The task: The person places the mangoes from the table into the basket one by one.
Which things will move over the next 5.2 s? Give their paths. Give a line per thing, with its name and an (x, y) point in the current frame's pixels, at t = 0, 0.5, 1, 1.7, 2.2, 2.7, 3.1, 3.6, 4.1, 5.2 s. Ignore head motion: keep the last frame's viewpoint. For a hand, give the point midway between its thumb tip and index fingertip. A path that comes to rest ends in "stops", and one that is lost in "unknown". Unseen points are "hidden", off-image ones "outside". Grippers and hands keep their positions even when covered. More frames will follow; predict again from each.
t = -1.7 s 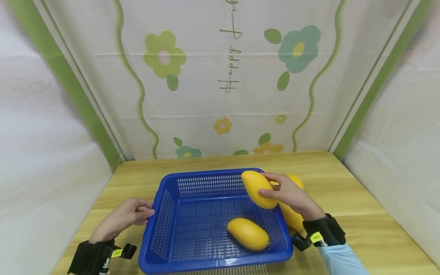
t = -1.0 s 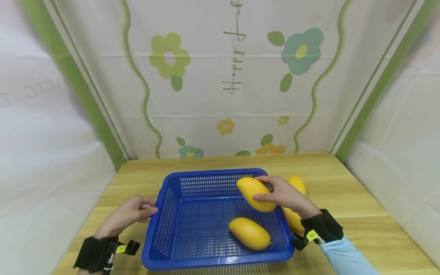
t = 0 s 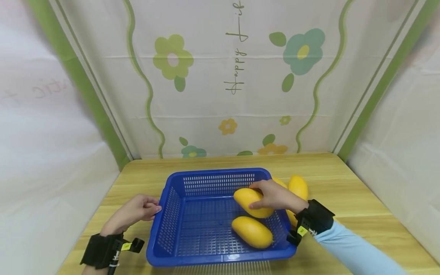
yellow mango: (254, 203) (253, 206) (251, 214) stops
right hand: (248, 201) (247, 203) (245, 213) (245, 216) (250, 212) (257, 197) (265, 188) (276, 182) (289, 186) (310, 197)

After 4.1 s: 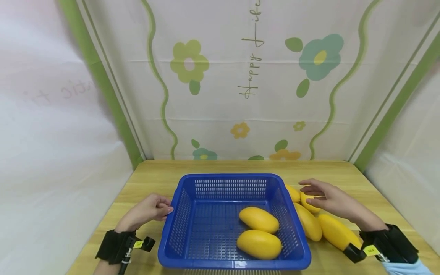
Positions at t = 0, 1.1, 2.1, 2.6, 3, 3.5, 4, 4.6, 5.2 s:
yellow mango: (339, 233) (339, 233) (338, 235) (339, 237) (338, 232) (337, 227) (335, 220) (327, 212) (320, 206)
right hand: (302, 194) (323, 206) (328, 222) (332, 225) (334, 223) (336, 217) (338, 209) (326, 202) (318, 192)

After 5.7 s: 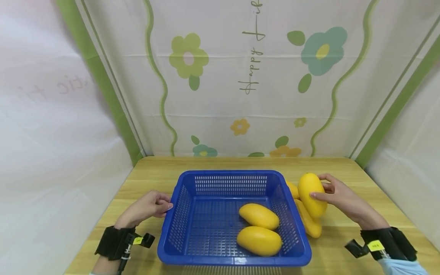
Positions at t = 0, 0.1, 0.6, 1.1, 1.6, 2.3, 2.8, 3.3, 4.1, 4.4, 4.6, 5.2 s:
yellow mango: (312, 196) (311, 195) (307, 194) (302, 191) (299, 188) (292, 184) (285, 182) (279, 182) (272, 185) (271, 186) (269, 187) (262, 188)
right hand: (313, 188) (312, 187) (307, 185) (302, 182) (299, 180) (294, 176) (286, 174) (280, 175) (272, 178) (268, 180) (265, 182) (257, 186)

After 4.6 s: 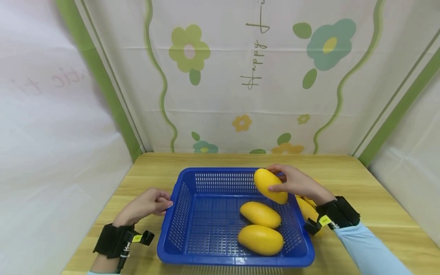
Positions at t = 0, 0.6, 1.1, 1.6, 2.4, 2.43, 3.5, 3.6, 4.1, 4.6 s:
yellow mango: (271, 186) (264, 187) (261, 191) (261, 195) (259, 199) stops
right hand: (267, 180) (258, 184) (254, 188) (253, 192) (252, 198) (252, 198) (260, 190) (262, 188) (283, 169) (310, 168)

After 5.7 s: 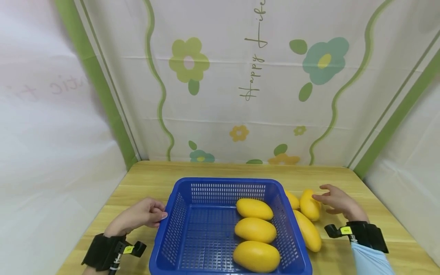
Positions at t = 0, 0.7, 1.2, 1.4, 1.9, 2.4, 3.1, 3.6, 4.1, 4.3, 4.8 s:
yellow mango: (310, 205) (313, 207) (311, 207) (309, 206) (311, 204) (313, 196) (313, 193) stops
right hand: (319, 192) (315, 199) (314, 198) (311, 197) (311, 195) (313, 189) (313, 186) (312, 185) stops

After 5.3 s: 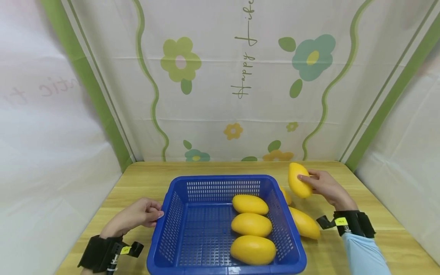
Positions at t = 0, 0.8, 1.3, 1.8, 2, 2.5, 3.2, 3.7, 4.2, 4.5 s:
yellow mango: (300, 180) (296, 180) (295, 179) (294, 179) (292, 180) (286, 182) (279, 185) (274, 188) (268, 192) (265, 194)
right hand: (302, 175) (299, 174) (298, 173) (296, 173) (295, 173) (288, 175) (283, 177) (275, 182) (268, 185) (264, 186)

